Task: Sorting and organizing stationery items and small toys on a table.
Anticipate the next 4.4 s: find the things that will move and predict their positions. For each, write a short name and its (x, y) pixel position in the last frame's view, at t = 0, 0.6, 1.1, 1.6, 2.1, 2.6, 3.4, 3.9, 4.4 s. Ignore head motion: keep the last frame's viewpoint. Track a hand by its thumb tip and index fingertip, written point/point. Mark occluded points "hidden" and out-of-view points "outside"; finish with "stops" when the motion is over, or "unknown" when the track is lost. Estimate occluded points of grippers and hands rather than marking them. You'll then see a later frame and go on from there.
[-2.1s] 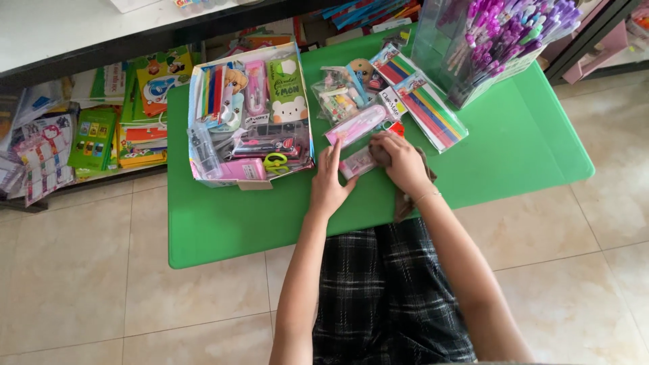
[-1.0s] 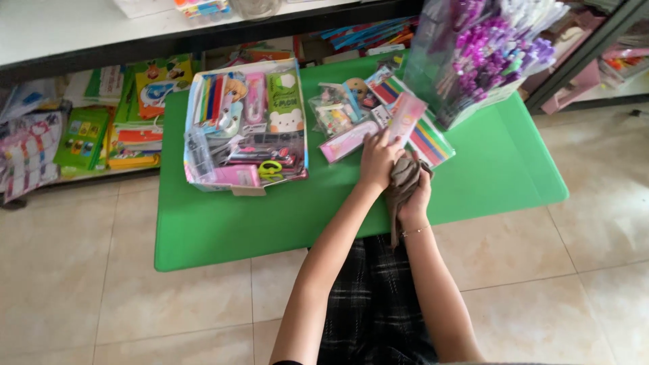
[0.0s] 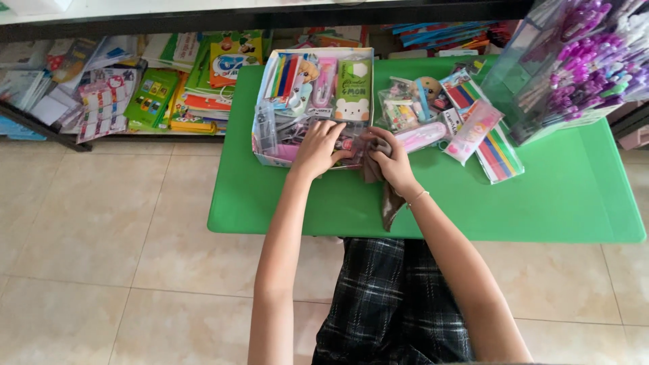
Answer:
brown cleaning cloth: (383, 177) (389, 178) (434, 202) (499, 177) (455, 193) (459, 194) (460, 195) (469, 191) (489, 192)
black and pink compass case packet: (330, 142) (366, 127) (415, 159) (429, 181) (410, 186) (422, 183) stops
left hand: (350, 154)/(343, 123) (387, 133)/(373, 112) (408, 177)/(403, 143) (415, 195)/(415, 159) (412, 199)/(403, 160) (410, 197)/(404, 176) stops
right hand: (372, 154)/(369, 128) (389, 146)/(386, 126) (449, 157)/(444, 154) (543, 144)/(532, 148) (423, 196)/(426, 173) (424, 190)/(418, 179) (418, 191)/(408, 177) (418, 191)/(410, 179) (442, 189)/(438, 177)

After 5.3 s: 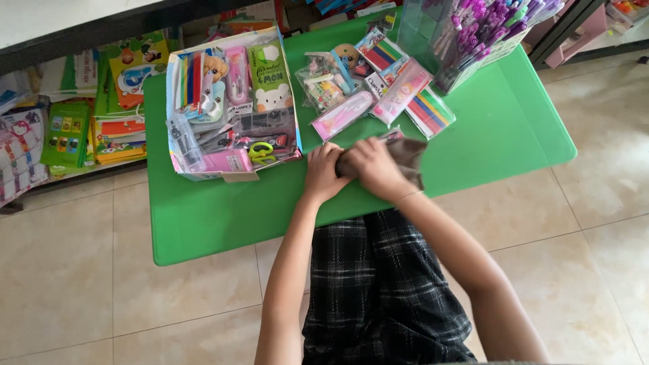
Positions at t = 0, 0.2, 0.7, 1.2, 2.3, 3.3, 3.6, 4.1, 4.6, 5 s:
brown cleaning cloth: (403, 157) (404, 157) (418, 161) (441, 158) (433, 153) (402, 154) (423, 146) (431, 144) (403, 151) (400, 148)
black and pink compass case packet: (365, 154) (363, 154) (363, 153) (364, 150) (360, 152) (361, 148) (356, 148) (364, 147) (351, 154) (371, 148)
left hand: (352, 173)/(346, 152) (351, 175)/(346, 151) (354, 172)/(343, 151) (354, 174)/(343, 151) (353, 172)/(344, 151) (345, 160)/(338, 152) (349, 157)/(337, 151) (350, 160)/(338, 152) (349, 163)/(341, 154) (354, 169)/(348, 154)
right hand: (359, 167)/(349, 157) (352, 174)/(350, 166) (363, 154)/(367, 144) (388, 144)/(390, 139) (379, 143)/(376, 138) (343, 147)/(355, 143) (363, 138)/(374, 130) (377, 129)/(386, 125) (338, 147)/(349, 140) (428, 107)/(419, 116)

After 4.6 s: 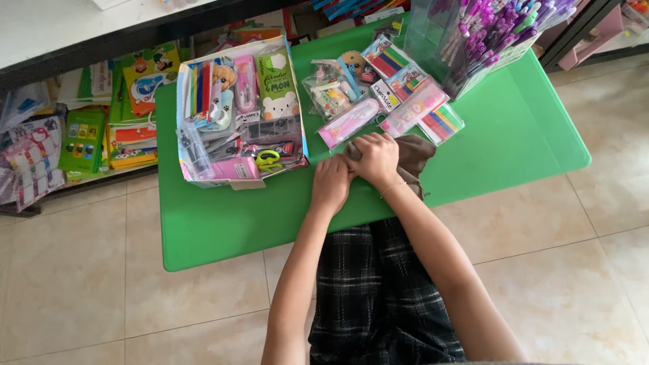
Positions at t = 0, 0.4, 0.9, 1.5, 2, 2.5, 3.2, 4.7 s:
brown cleaning cloth: (410, 158) (407, 155) (402, 152) (429, 160) (407, 176) (410, 177) (367, 163) (387, 160)
black and pink compass case packet: (357, 162) (377, 156) (370, 166) (388, 164) (378, 157) (376, 172) (359, 170) (374, 151)
left hand: (356, 172)/(347, 162) (361, 177)/(354, 163) (366, 181)/(356, 167) (373, 188)/(360, 173) (373, 192)/(364, 177) (354, 173)/(358, 140) (360, 184)/(349, 145) (359, 170)/(352, 150)
right hand: (344, 156)/(355, 149) (433, 114)/(425, 124) (373, 149)/(383, 152) (472, 116)/(456, 129) (372, 175)/(387, 165) (387, 175)/(378, 157) (361, 159)/(356, 137) (386, 147)/(393, 138)

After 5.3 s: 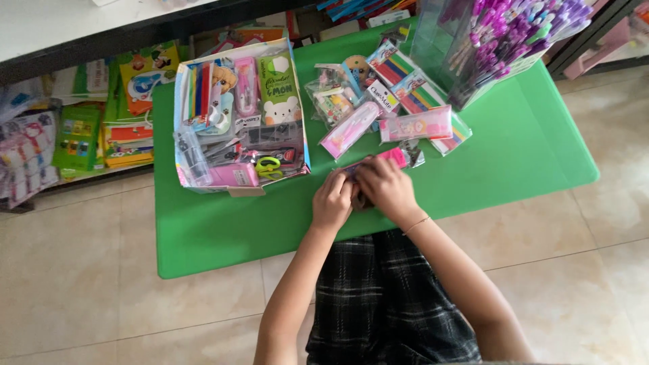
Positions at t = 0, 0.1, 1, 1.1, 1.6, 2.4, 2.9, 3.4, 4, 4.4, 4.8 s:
brown cleaning cloth: (363, 193) (364, 194) (370, 196) (392, 180) (384, 198) (374, 193) (388, 179) (374, 192) (387, 187) (389, 183) (390, 182)
black and pink compass case packet: (385, 162) (384, 162) (374, 165) (372, 168) (377, 164) (380, 162) (375, 166) (374, 165) (371, 171) stops
left hand: (355, 183)/(349, 180) (358, 184)/(351, 174) (357, 184)/(356, 175) (357, 186)/(356, 176) (359, 184)/(356, 178) (361, 182)/(358, 179) (361, 183)/(357, 178) (361, 185)/(356, 185) (362, 186)/(357, 184) (363, 189)/(359, 184) (366, 193)/(359, 184)
right hand: (366, 173)/(366, 166) (362, 180)/(360, 171) (376, 186)/(369, 170) (391, 176)/(383, 160) (381, 185)/(374, 175) (375, 181)/(366, 173) (389, 163)/(384, 156) (381, 166)/(378, 157) (383, 163)/(380, 155) (384, 159)/(383, 153) (386, 170)/(379, 160)

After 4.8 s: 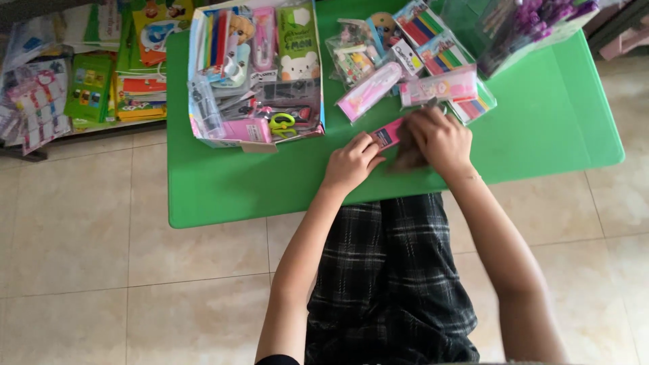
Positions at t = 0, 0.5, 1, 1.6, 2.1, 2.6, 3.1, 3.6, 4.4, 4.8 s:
brown cleaning cloth: (410, 148) (401, 150) (388, 157) (392, 154) (398, 151) (309, 136) (294, 122) (361, 148) (422, 182) (412, 144)
black and pink compass case packet: (391, 133) (390, 133) (378, 141) (378, 93) (405, 72) stops
pink compass case packet: (244, 130) (244, 130) (244, 130) (244, 130) (244, 130) (257, 130) (258, 117) (284, 113) (391, 143) (383, 148)
left hand: (383, 158)/(377, 148) (370, 157)/(375, 139) (379, 153)/(370, 131) (359, 124)/(354, 110) (378, 143)/(372, 117) (258, 131)/(256, 110) (266, 121)/(260, 104) (308, 122)/(307, 108) (356, 156)/(363, 152) (383, 169)/(360, 139)
right hand: (407, 134)/(401, 123) (405, 127)/(404, 119) (387, 130)/(389, 120) (400, 136)/(410, 117) (407, 131)/(415, 116) (275, 133)/(268, 113) (279, 120)/(277, 107) (362, 111)/(349, 112) (411, 144)/(415, 146) (398, 137)/(403, 121)

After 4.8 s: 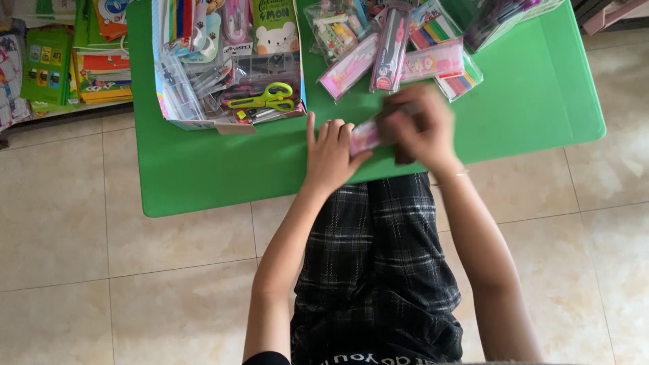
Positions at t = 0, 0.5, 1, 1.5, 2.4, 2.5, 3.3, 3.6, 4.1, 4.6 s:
brown cleaning cloth: (404, 127) (417, 142) (425, 142) (449, 137) (432, 138) (439, 140) (412, 148) (452, 139) (447, 138) (423, 144)
left hand: (373, 153)/(349, 123) (363, 156)/(352, 124) (361, 152)/(343, 118) (363, 153)/(342, 123) (356, 148)/(343, 132) (357, 148)/(344, 132) (353, 149)/(341, 125) (356, 148)/(342, 124) (354, 151)/(345, 120) (355, 152)/(340, 113)
right hand: (390, 120)/(395, 103) (357, 144)/(357, 134) (363, 138)/(361, 131) (390, 127)/(387, 127) (366, 114)/(372, 109) (379, 104)/(391, 105) (357, 141)/(348, 122) (386, 120)/(384, 103) (385, 129)/(381, 113) (358, 155)/(353, 137)

